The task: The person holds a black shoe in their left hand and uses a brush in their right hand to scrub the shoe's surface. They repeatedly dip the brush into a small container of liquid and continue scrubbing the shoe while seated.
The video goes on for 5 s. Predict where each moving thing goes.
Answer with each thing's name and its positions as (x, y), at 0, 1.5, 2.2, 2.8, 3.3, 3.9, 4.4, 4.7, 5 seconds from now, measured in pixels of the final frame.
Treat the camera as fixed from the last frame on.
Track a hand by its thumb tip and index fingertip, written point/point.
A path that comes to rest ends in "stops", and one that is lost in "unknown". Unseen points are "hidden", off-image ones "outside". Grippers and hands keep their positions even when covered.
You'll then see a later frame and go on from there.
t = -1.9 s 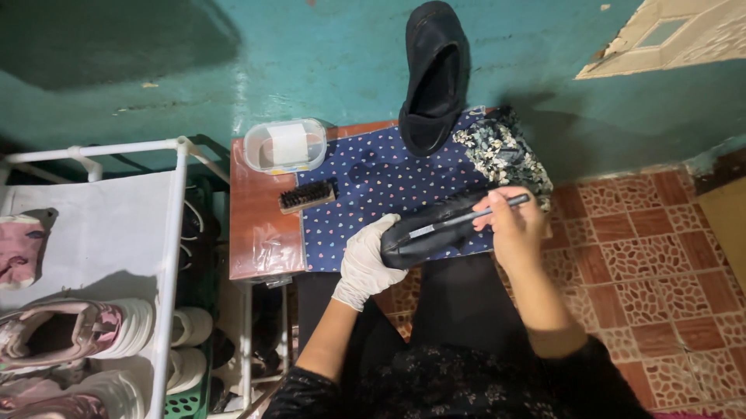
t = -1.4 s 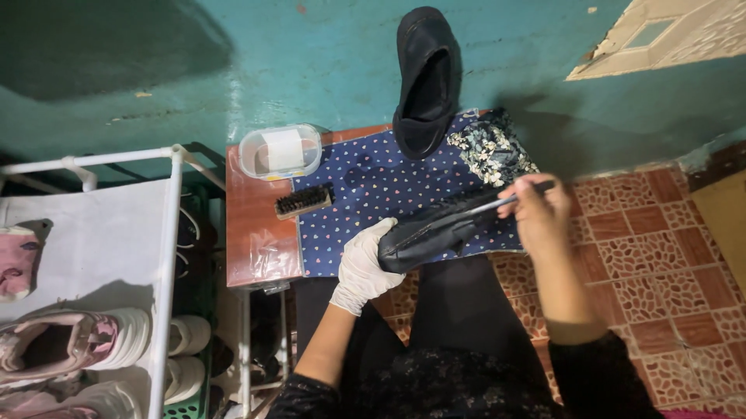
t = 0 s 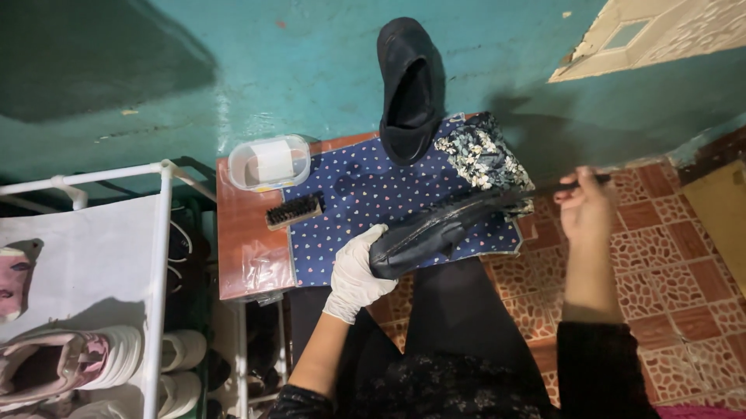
long-handled black brush: (545, 190) (534, 197) (545, 195) (545, 199) (523, 204) (479, 217) (504, 202) (510, 199) (519, 193)
right hand: (586, 166)/(588, 171) (571, 176)/(567, 180) (590, 172)/(585, 175) (587, 179)/(584, 182) (561, 179)/(569, 183) (505, 194)/(510, 193) (540, 178)/(545, 176) (539, 176)/(542, 177) (554, 168)/(557, 167)

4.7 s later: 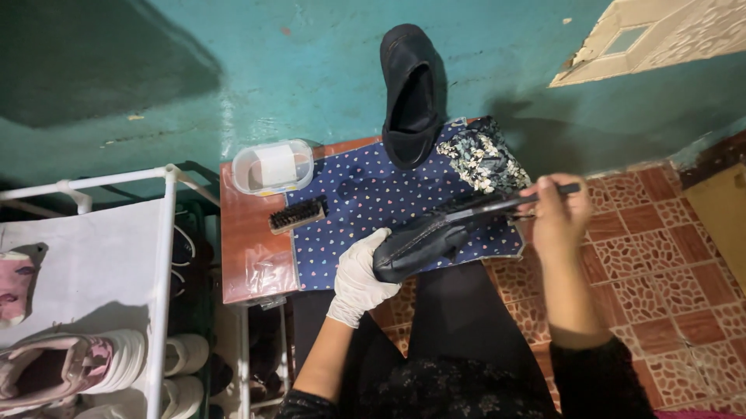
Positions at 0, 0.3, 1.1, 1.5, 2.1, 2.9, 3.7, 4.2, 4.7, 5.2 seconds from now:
long-handled black brush: (509, 204) (518, 198) (510, 200) (486, 205) (496, 207) (510, 198) (515, 196) (528, 198) (538, 195) (529, 199)
right hand: (538, 181)/(541, 182) (553, 173)/(556, 172) (540, 174)/(544, 174) (519, 176)/(522, 179) (525, 183)/(529, 180) (545, 173)/(548, 172) (553, 172)/(555, 172) (569, 176)/(571, 178) (581, 176)/(574, 178) (570, 177)/(561, 177)

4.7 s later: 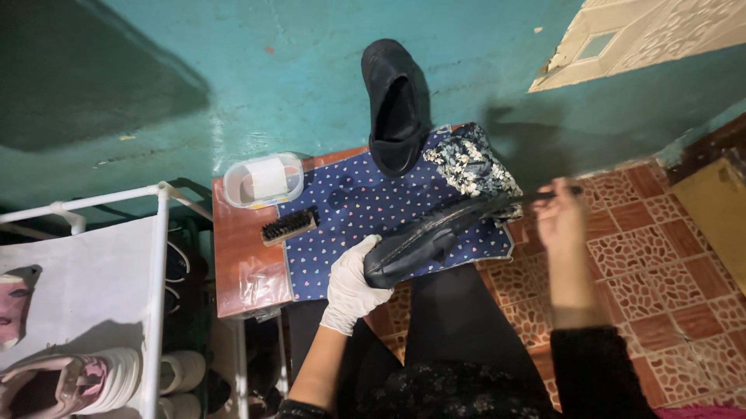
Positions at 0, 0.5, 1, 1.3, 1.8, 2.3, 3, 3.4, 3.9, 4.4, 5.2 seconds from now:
long-handled black brush: (525, 198) (516, 202) (532, 194) (494, 210) (510, 204) (516, 201) (521, 197) (528, 196) (499, 212) (529, 201) (524, 202)
right hand: (564, 177)/(558, 180) (553, 179)/(545, 179) (574, 173)/(570, 173) (533, 185)/(539, 182) (548, 179)/(555, 180) (559, 176)/(564, 176) (567, 176)/(569, 178) (571, 175)/(568, 179) (543, 188)/(539, 191) (573, 179)/(578, 181) (565, 178)/(568, 180)

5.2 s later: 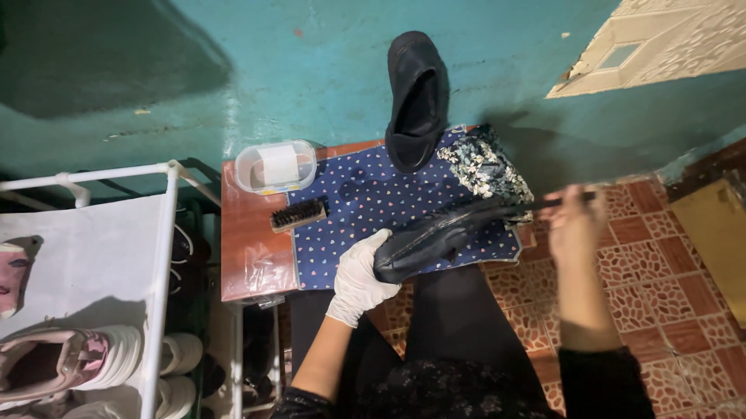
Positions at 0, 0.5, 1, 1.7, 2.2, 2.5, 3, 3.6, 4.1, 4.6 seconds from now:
long-handled black brush: (536, 205) (523, 209) (511, 210) (487, 208) (478, 213) (488, 217) (473, 217) (464, 216) (438, 228) (443, 222)
right hand: (580, 183)/(583, 186) (570, 190)/(573, 193) (552, 187)/(558, 186) (522, 185)/(528, 186) (508, 191)/(514, 188) (502, 212)/(511, 202) (481, 207)/(485, 205) (479, 207)/(483, 207) (445, 218)/(450, 224) (453, 217)/(456, 217)

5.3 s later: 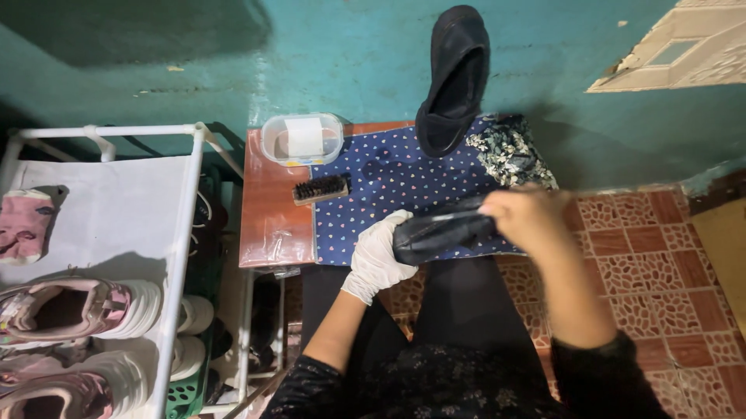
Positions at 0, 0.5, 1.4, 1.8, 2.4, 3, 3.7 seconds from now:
long-handled black brush: (472, 213) (486, 213) (506, 213) (498, 214) (463, 228) (492, 215) (519, 224)
right hand: (482, 208)/(484, 209) (499, 208)/(500, 210) (519, 209)/(519, 210) (508, 208)/(508, 210) (468, 219)/(467, 222) (504, 205)/(497, 211) (527, 222)/(540, 227)

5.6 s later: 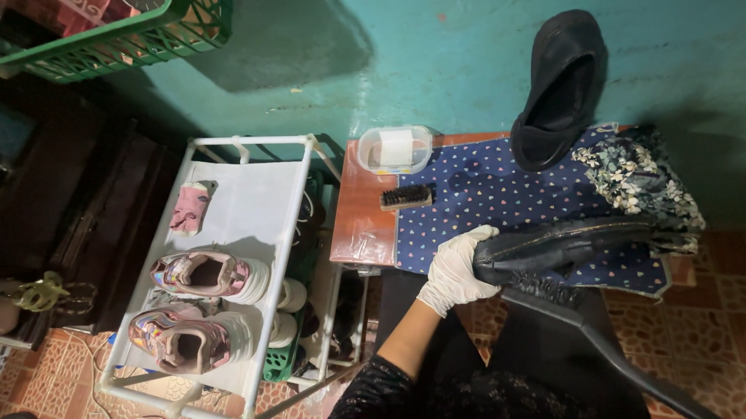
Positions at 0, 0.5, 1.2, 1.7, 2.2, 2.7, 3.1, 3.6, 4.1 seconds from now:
black slip-on shoe: (557, 248) (558, 250) (557, 253) (549, 251) (548, 251) (544, 253) (547, 252) (546, 254) (541, 254)
long-handled black brush: hidden hidden (629, 250) (592, 247) (581, 241) (563, 252) (589, 236) (552, 253) (559, 237)

